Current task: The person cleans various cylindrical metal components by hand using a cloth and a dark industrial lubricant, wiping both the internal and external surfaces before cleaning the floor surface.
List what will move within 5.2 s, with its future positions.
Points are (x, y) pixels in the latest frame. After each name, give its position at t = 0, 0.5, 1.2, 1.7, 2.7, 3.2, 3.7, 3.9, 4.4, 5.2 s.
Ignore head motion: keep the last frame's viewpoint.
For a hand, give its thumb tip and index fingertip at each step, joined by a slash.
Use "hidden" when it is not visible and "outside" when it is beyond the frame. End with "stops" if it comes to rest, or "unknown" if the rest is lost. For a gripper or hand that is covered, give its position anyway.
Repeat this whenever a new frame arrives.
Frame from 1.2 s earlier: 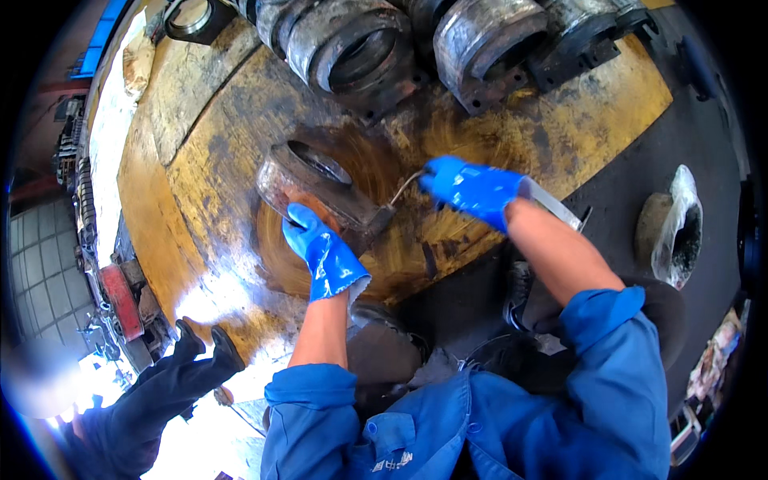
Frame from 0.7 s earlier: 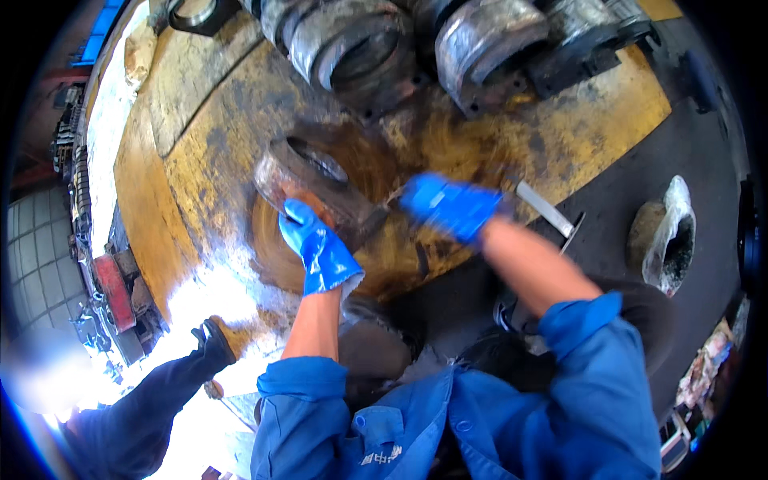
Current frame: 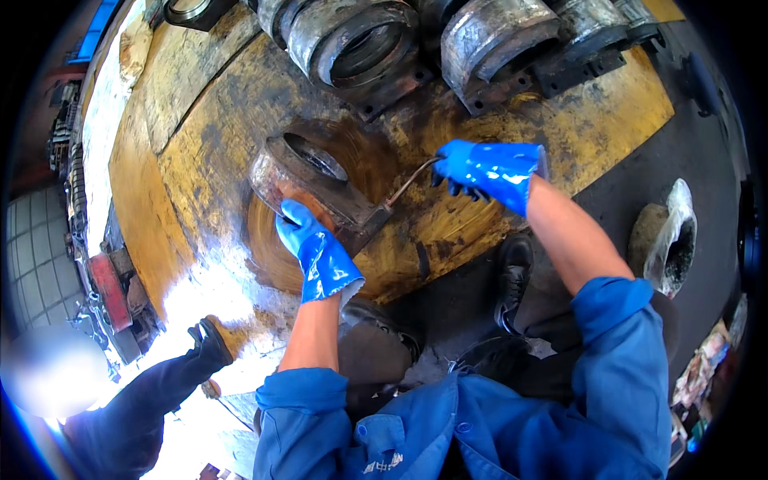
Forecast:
thin bent metal rod tool: (414, 178) (401, 195) (397, 182) (398, 193) (412, 179) (392, 199) (402, 186) (392, 200) (406, 184) (397, 188)
right hand: (438, 173)/(437, 184) (401, 194)/(410, 191) (414, 167)/(423, 189) (408, 183)/(418, 202) (432, 159)/(438, 183) (397, 187)/(410, 195) (416, 163)/(420, 192) (394, 191)/(407, 201) (420, 162)/(427, 182) (405, 179)/(417, 191)

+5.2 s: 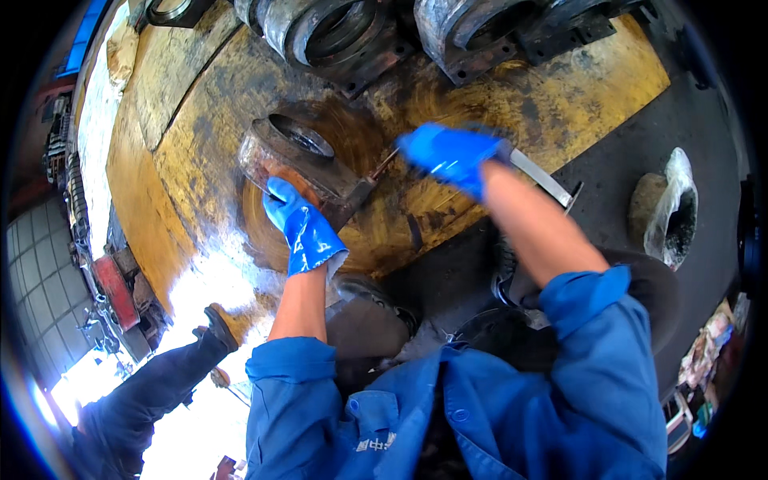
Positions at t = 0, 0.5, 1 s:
thin bent metal rod tool: (388, 160) (381, 179) (406, 160)
left hand: (273, 178)/(286, 175) (287, 184)/(299, 180) (225, 177)/(224, 178)
right hand: (394, 150)/(408, 162) (386, 172)/(395, 183) (391, 145)/(400, 170)

